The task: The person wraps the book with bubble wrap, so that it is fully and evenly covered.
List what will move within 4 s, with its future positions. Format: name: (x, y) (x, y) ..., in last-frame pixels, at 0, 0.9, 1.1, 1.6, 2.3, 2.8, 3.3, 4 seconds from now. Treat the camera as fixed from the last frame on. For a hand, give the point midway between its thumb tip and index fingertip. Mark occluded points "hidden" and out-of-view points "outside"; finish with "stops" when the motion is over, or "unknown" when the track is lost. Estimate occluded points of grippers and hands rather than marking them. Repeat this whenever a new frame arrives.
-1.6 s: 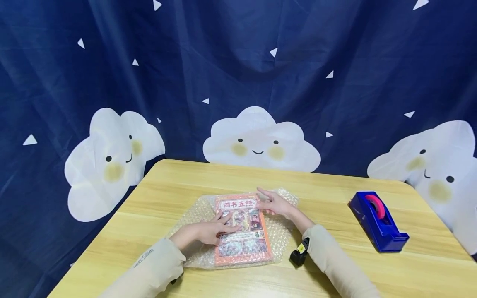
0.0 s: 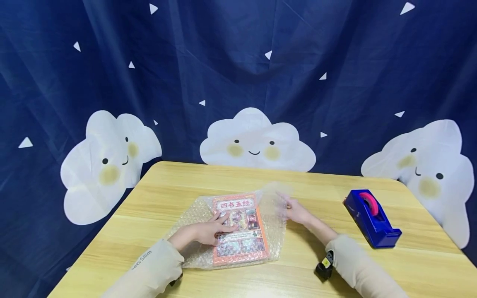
right hand: (276, 202) (246, 204) (243, 208) (238, 214) (236, 213) (231, 217) (231, 213) (231, 211)

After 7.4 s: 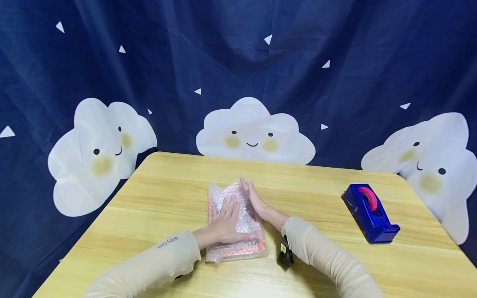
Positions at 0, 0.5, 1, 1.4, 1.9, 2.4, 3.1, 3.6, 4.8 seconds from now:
right hand: (245, 179) (263, 182) (254, 224) (254, 241) (262, 247) (295, 249) (350, 250) (389, 233) (392, 214)

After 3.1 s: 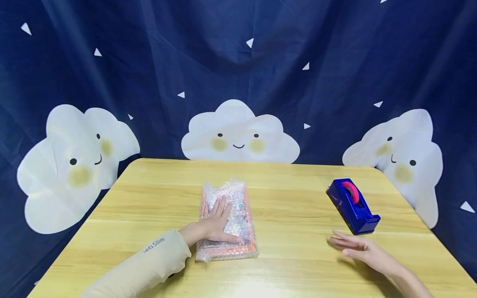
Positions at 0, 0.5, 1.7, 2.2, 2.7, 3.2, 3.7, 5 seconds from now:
right hand: (338, 243) (371, 224) (373, 205) (376, 201) (379, 200) (380, 203) (374, 204) (385, 205)

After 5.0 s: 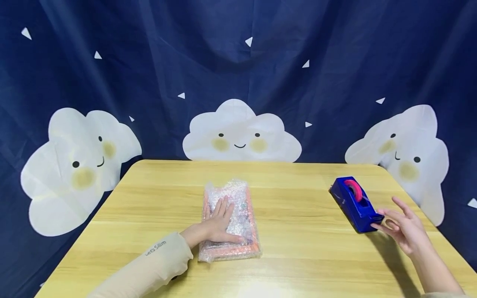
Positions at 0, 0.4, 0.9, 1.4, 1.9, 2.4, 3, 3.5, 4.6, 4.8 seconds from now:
strip of clear tape: hidden hidden hidden (378, 214) (377, 214) (375, 214) (374, 214) (378, 216) (279, 199) (262, 202)
right hand: (389, 203) (396, 212) (380, 212) (378, 215) (377, 218) (376, 217) (375, 218) (379, 218) (283, 195) (265, 196)

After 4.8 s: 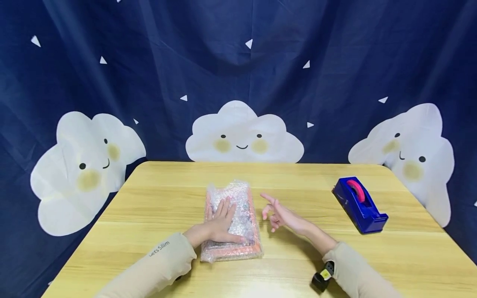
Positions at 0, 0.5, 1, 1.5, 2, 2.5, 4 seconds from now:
strip of clear tape: (264, 202) (246, 205) (242, 206) (241, 206) (241, 206) (240, 206) hidden
right hand: (267, 197) (244, 203) (240, 208) (240, 213) (240, 212) (236, 214) (243, 208)

